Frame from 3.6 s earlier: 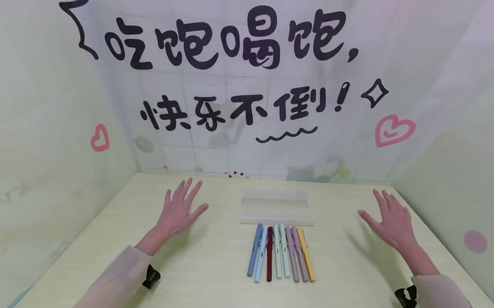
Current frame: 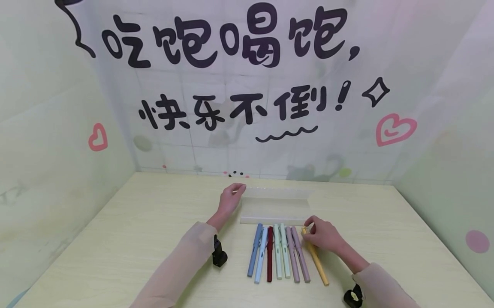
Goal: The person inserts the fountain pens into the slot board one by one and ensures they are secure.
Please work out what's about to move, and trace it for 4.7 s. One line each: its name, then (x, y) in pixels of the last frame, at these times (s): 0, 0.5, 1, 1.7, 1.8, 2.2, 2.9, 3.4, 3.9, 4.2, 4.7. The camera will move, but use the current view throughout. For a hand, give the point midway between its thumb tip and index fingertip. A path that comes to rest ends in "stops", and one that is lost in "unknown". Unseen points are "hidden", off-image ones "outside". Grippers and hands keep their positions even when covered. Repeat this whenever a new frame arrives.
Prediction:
yellow fountain pen: (315, 255) (315, 244) (314, 230) (315, 211) (316, 206) (315, 196) (312, 198) stops
right hand: (298, 231) (299, 220) (300, 207) (305, 187) (306, 184) (308, 177) (304, 180) stops

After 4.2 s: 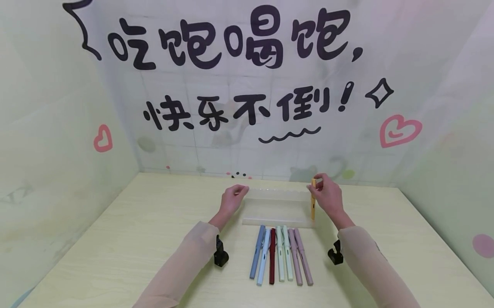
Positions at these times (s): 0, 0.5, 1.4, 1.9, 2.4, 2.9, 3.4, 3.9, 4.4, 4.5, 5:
mauve fountain pen: (303, 257) (303, 257) (303, 257) (303, 257) (303, 255) (309, 256) (311, 256) (308, 250) (306, 240) (306, 238) (306, 224)
right hand: (304, 183) (305, 181) (297, 201) (290, 222) (287, 231) (290, 233) (291, 231) (292, 226) (293, 215) (293, 213) (297, 200)

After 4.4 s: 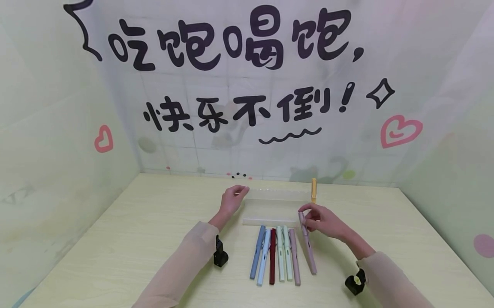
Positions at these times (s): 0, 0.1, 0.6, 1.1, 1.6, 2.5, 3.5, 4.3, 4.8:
mauve fountain pen: (307, 242) (307, 240) (307, 226) (309, 208) (312, 197) (310, 200) (307, 201) stops
right hand: (294, 217) (294, 214) (298, 201) (302, 187) (311, 177) (305, 182) (300, 183) stops

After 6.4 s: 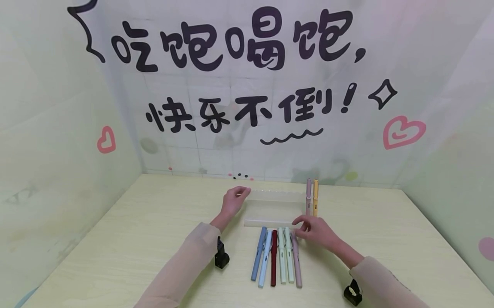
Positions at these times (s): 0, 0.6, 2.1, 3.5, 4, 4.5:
mauve fountain pen: (296, 258) (297, 259) (303, 246) (309, 204) (308, 198) (306, 199)
right hand: (287, 229) (284, 235) (292, 219) (304, 182) (306, 178) (302, 182)

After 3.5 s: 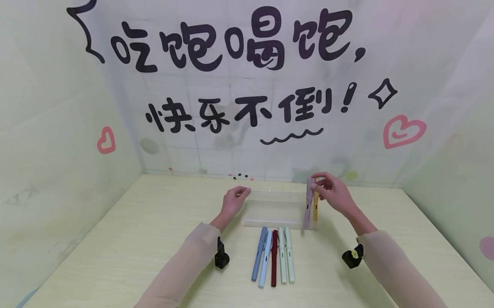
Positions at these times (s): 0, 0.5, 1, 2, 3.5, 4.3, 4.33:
right hand: (305, 182) (306, 178) (302, 182) (297, 183) (295, 187) (281, 223) (281, 224)

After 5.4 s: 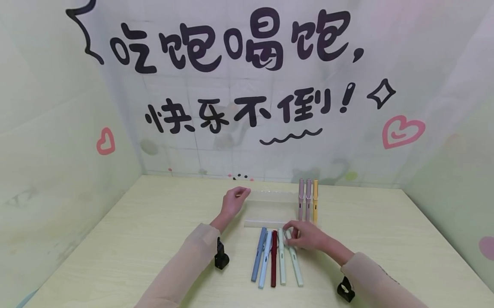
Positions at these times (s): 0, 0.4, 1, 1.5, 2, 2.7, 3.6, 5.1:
pale green fountain pen: (294, 258) (298, 259) (296, 255) (293, 251) (292, 239) (294, 218) (298, 196) (294, 201)
right hand: (277, 236) (279, 236) (279, 232) (279, 227) (280, 216) (285, 196) (295, 179) (287, 185)

